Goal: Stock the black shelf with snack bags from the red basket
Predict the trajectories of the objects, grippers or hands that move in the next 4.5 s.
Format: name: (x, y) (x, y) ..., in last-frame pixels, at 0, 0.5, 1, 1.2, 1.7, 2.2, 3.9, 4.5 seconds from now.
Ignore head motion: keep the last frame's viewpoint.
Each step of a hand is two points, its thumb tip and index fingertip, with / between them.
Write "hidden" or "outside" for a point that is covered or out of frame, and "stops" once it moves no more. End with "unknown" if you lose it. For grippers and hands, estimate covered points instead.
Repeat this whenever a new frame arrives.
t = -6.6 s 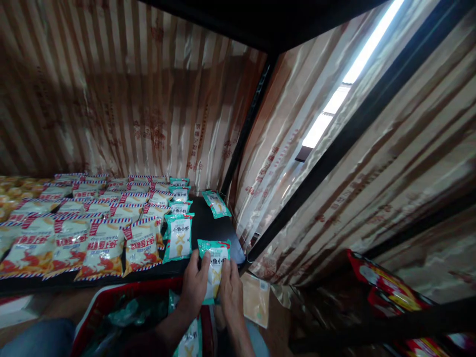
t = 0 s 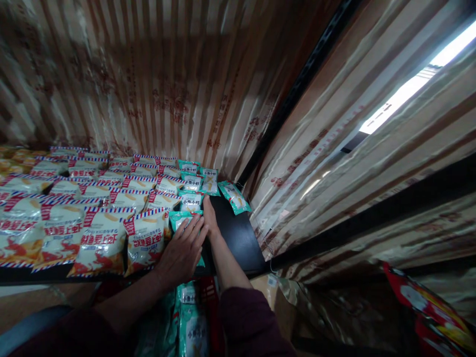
teal and white snack bag: hidden hidden hidden outside outside (154, 341) outside outside
left hand: (202, 249)/(210, 227) (204, 250)/(209, 229) outside/(183, 340) (126, 329)/(137, 299) (128, 323)/(137, 304) outside outside/(128, 356) outside/(132, 351)
right hand: (208, 195)/(200, 191) (210, 198)/(205, 192) (202, 300)/(193, 278) (171, 319)/(171, 301) (155, 336)/(158, 328) (164, 329)/(166, 317) outside/(156, 340) outside/(158, 348)

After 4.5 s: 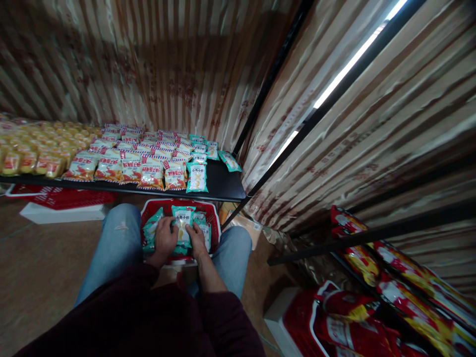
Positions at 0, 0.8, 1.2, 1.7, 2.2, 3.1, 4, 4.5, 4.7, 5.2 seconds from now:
teal and white snack bag: (182, 224) (177, 226) (176, 228) (181, 225) (189, 224) (206, 216) (223, 200) (227, 188) (228, 184) (228, 179)
left hand: (175, 226)/(175, 219) (178, 220)/(176, 216) (177, 223)/(182, 220) (178, 222)/(180, 217) (181, 222)/(185, 218) (202, 216)/(198, 210) (222, 196)/(217, 196) (221, 191)/(217, 187) (221, 187)/(218, 184) (222, 184)/(219, 179)
right hand: (187, 225)/(187, 222) (189, 225)/(187, 220) (183, 231)/(183, 224) (185, 231)/(184, 224) (189, 231)/(196, 219) (214, 218)/(209, 215) (232, 202)/(227, 201) (235, 188)/(230, 190) (236, 184)/(231, 185) (236, 180)/(232, 180)

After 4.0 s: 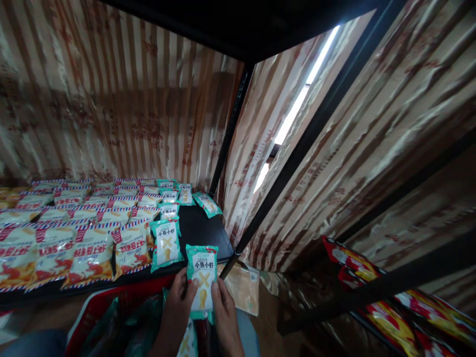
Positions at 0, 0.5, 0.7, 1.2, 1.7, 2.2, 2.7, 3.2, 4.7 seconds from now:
teal and white snack bag: (202, 280) (206, 256) (206, 248) (205, 240) (204, 230) (203, 224) (200, 216) (196, 210) (189, 203)
left hand: (198, 278)/(193, 271) (198, 262)/(192, 251) (197, 255)/(193, 245) (198, 249)/(194, 238) (200, 244)/(196, 229) (201, 241)/(197, 225) (201, 233)/(198, 219) (200, 224)/(196, 214) (195, 209)/(195, 207)
right hand: (215, 284)/(208, 275) (216, 256)/(210, 255) (216, 248)/(210, 247) (215, 241)/(211, 238) (212, 232)/(211, 229) (211, 225)/(209, 222) (207, 217)/(207, 214) (204, 211)/(203, 208) (193, 205)/(197, 197)

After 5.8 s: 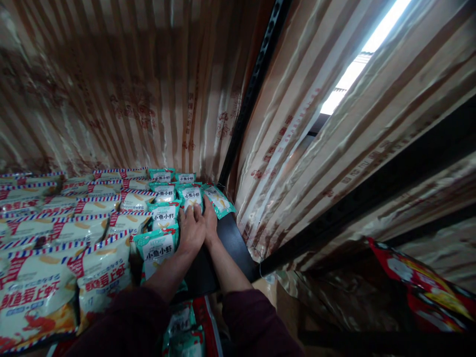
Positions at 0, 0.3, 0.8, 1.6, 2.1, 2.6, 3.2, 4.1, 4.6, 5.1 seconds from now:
right hand: (197, 206)/(202, 195) (202, 211)/(206, 200) (216, 245)/(212, 232) outside outside outside outside outside outside outside

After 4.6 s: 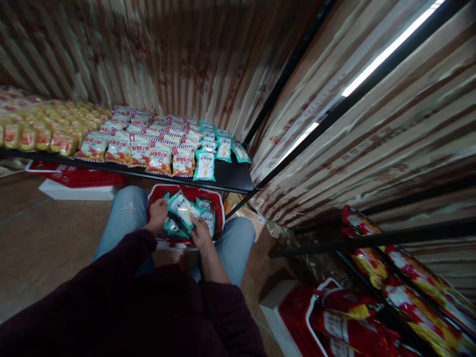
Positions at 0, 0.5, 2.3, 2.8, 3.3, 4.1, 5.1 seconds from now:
teal and white snack bag: (184, 210) (187, 211) (189, 211) (197, 210) (205, 208) (217, 200) (234, 177)
left hand: (167, 201)/(169, 201) (174, 207)/(174, 206) unknown
right hand: (191, 214)/(195, 214) (192, 216)/(198, 217) (194, 220)/(193, 210) (201, 209)/(202, 206) unknown

